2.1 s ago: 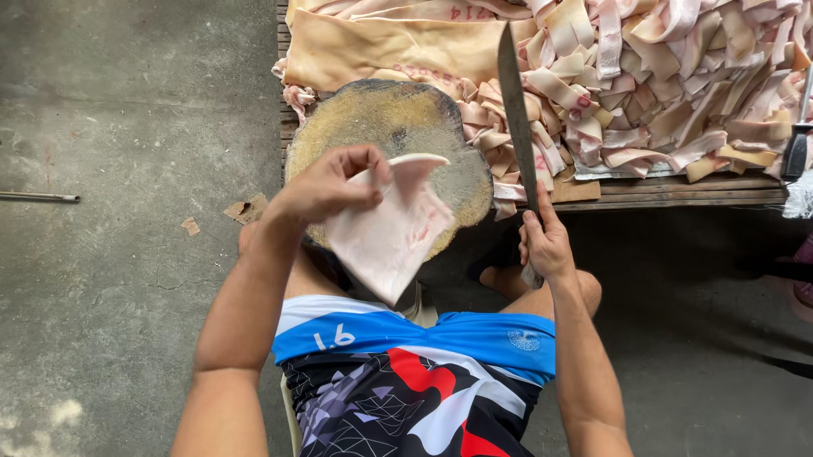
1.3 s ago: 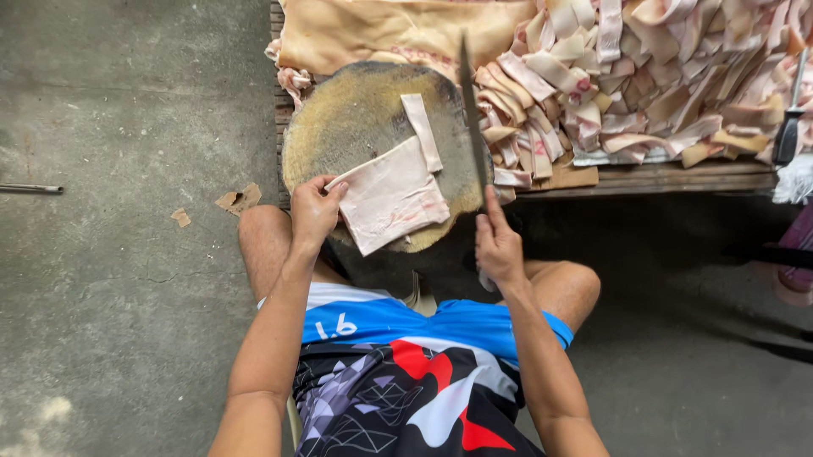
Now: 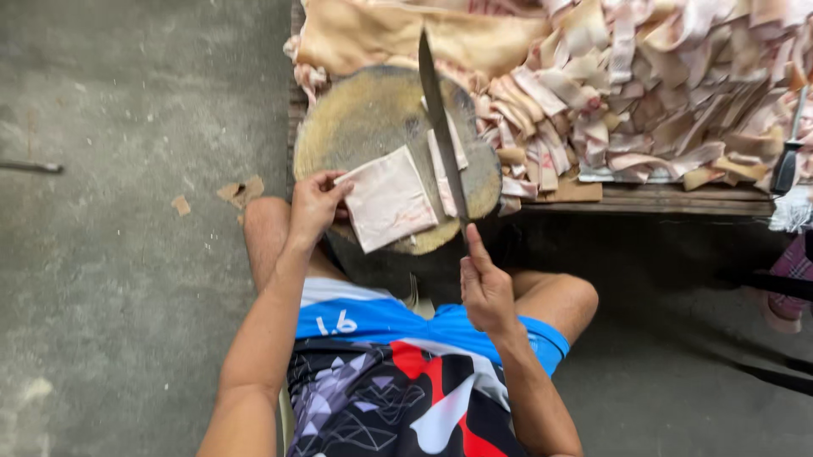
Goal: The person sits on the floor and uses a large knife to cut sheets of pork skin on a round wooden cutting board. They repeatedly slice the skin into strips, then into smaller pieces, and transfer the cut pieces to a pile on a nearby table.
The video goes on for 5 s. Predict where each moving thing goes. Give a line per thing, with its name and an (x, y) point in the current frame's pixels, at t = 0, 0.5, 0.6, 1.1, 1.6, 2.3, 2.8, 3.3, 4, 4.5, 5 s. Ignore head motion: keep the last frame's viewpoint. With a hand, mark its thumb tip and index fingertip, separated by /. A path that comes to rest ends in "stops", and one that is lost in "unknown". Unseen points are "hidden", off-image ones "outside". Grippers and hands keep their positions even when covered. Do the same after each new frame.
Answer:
large machete-style knife: (448, 159) (414, 185) (417, 174) (443, 151) (460, 152) (472, 201) (444, 223) (514, 221) (554, 214) (549, 235) (573, 222)
folded square of pale pork skin: (387, 199) (378, 203) (383, 202) (389, 198) (379, 206) (397, 204) (409, 210) (429, 202) (444, 212) (508, 147) hidden
left hand: (350, 186)/(349, 178) (350, 187)/(349, 182) (351, 183)/(350, 178) (355, 179)/(351, 172) (321, 184)/(323, 177) (377, 211)/(370, 172) (391, 181)/(377, 195) (395, 242)/(444, 180) (446, 215)/(462, 204) (509, 164)/(501, 145) (593, 90)/(592, 78)
right hand: (464, 264)/(474, 227) (438, 264)/(441, 236) (440, 255)/(443, 226) (442, 286)/(447, 261) (466, 301)/(484, 272) (475, 287)/(488, 252) (461, 312)/(468, 276) (512, 294)/(530, 263) (521, 284)/(555, 256) (528, 285)/(554, 270) (538, 274)/(547, 258)

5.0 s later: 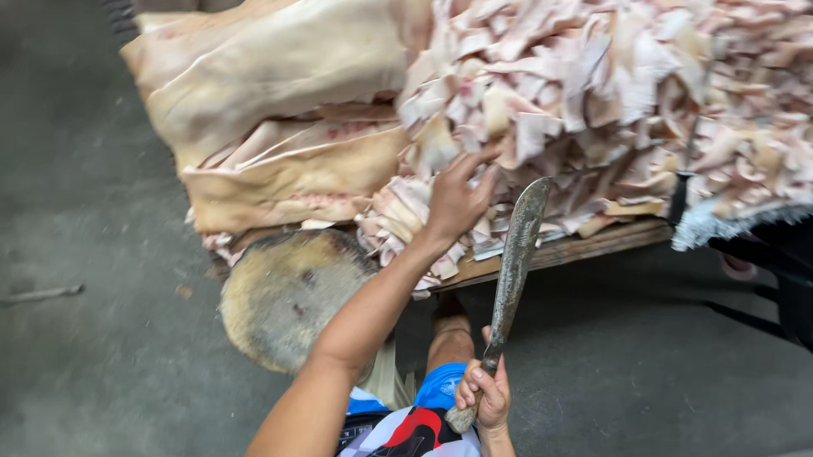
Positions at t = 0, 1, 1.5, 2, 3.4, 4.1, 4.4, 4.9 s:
large machete-style knife: (509, 289) (411, 312) (430, 282) (541, 292) (397, 266) (384, 299) outside (388, 281)
long sheet of pork skin: (295, 182) (317, 193) (342, 174) (457, 306) (357, 294) (342, 300) (330, 320) (331, 320)
left hand: (488, 177)/(486, 156) (260, 211)/(212, 197) (272, 162)/(265, 160) (418, 268)/(410, 267) (297, 310)/(300, 300) (279, 340)/(261, 311) (271, 352)/(242, 328) (266, 350)/(239, 324)
right hand: (476, 370)/(489, 333) (416, 381)/(411, 350) (442, 364)/(432, 334) (520, 364)/(513, 330) (426, 326)/(430, 293) (438, 384)/(439, 359) outside (433, 336)/(429, 310)

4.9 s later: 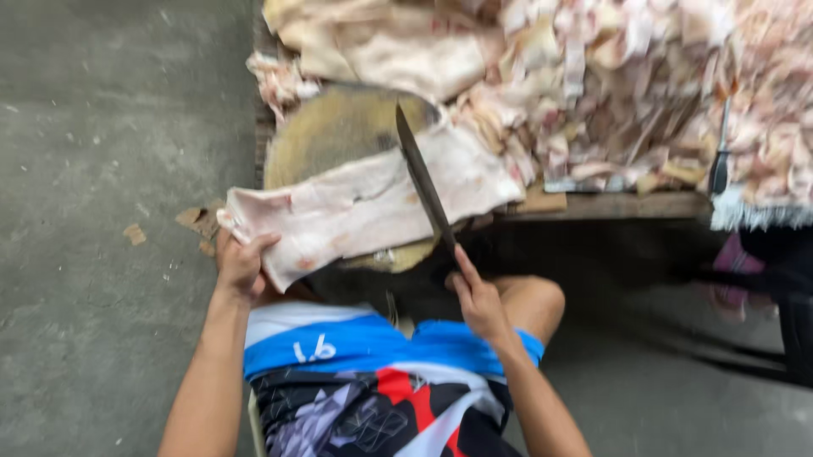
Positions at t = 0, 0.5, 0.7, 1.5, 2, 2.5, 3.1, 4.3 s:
large machete-style knife: (429, 197) (403, 191) (438, 144) (398, 177) (636, 202) (420, 188) (424, 208) (424, 214)
long sheet of pork skin: (375, 203) (349, 218) (343, 217) (345, 220) (341, 213) (300, 224) (339, 214) (345, 201)
left hand: (277, 238)/(257, 201) (277, 227)/(259, 209) (276, 227)/(257, 206) (295, 231)/(290, 211) (287, 224)/(280, 207) (258, 230)/(251, 214) (304, 232)/(300, 198) (405, 182)/(394, 171)
right hand: (459, 267)/(462, 235) (422, 268)/(427, 235) (464, 290)/(478, 250) (423, 271)/(427, 241) (482, 298)/(476, 281) (446, 267)/(450, 238) (438, 281)/(446, 250) (439, 280)/(443, 252)

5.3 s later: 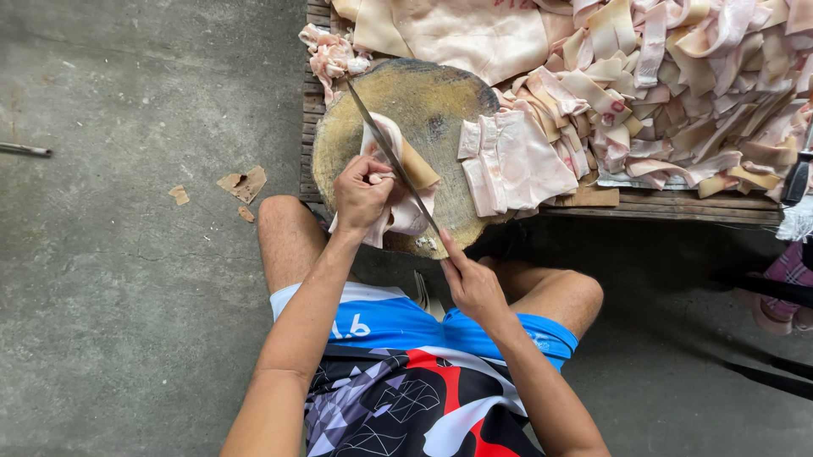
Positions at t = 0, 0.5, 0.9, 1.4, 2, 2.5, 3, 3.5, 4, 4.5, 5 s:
large machete-style knife: (405, 178) (470, 211) (485, 205) (478, 206) (451, 182) (439, 150) (430, 190) (431, 172) (706, 258) (432, 165) (583, 165)
long sheet of pork skin: (396, 184) (394, 177) (413, 177) (435, 188) (390, 200) (384, 195) (384, 200) (381, 202) (386, 197) (390, 182) (389, 188)
left hand: (385, 176)/(386, 173) (349, 44)/(348, 26) (405, 208)/(371, 197) (399, 189)/(385, 171) (338, 202)/(330, 190) (329, 189)/(327, 176) (328, 190)/(327, 178) (343, 183)/(344, 178) (341, 185)/(341, 174) (346, 176)/(343, 164) (338, 177)/(335, 163)
right hand: (443, 267)/(444, 231) (484, 306)/(494, 272) (493, 286)/(502, 256) (492, 277)/(495, 246) (476, 282)/(484, 248) (472, 267)/(479, 223) (454, 267)/(453, 239) (451, 273)/(458, 240) (514, 331)/(507, 305) (456, 253)/(460, 219) (547, 327)/(530, 306)

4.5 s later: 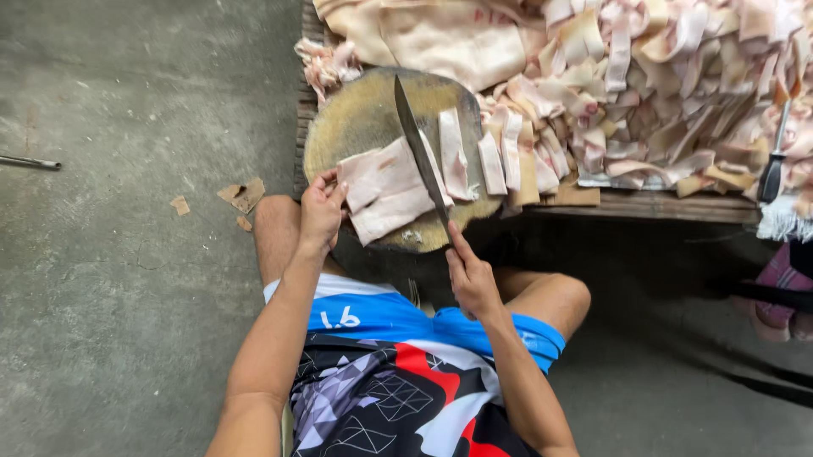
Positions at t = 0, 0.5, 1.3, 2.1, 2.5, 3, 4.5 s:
large machete-style knife: (427, 171) (561, 162) (519, 154) (469, 146) (391, 195) (474, 143) (512, 201)
left hand: (346, 183)/(344, 173) (338, 184)/(335, 171) (342, 185)/(338, 174) (352, 187)/(349, 184) (352, 190)/(351, 188) (355, 210)/(352, 199) (403, 210)/(419, 175)
right hand: (450, 255)/(454, 223) (533, 314)/(516, 294) (519, 297)/(511, 291) (478, 278)/(496, 239) (411, 282)/(415, 252) (471, 274)/(496, 236) (492, 291)/(496, 265)

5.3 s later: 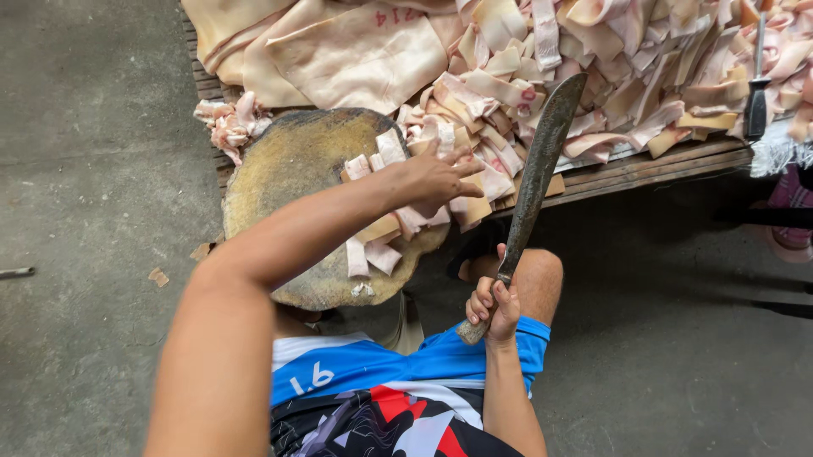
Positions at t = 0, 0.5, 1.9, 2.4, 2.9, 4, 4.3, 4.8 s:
large machete-style knife: (533, 197) (537, 194) (562, 183) (525, 184) (502, 179) (436, 199) (437, 191) (368, 209)
small rectangular piece of pork skin: (357, 258) (357, 258) (357, 258) (357, 258) (364, 250) (372, 234) (379, 227) (376, 225)
left hand: (423, 212)/(472, 193) (382, 234)/(423, 198) unknown
right hand: (501, 282)/(502, 245) (505, 284)/(507, 245) (512, 274)/(518, 237) (494, 276)/(495, 237) (475, 278)/(482, 239) (448, 273)/(443, 247) (450, 267)/(449, 243) (406, 301)/(403, 270)

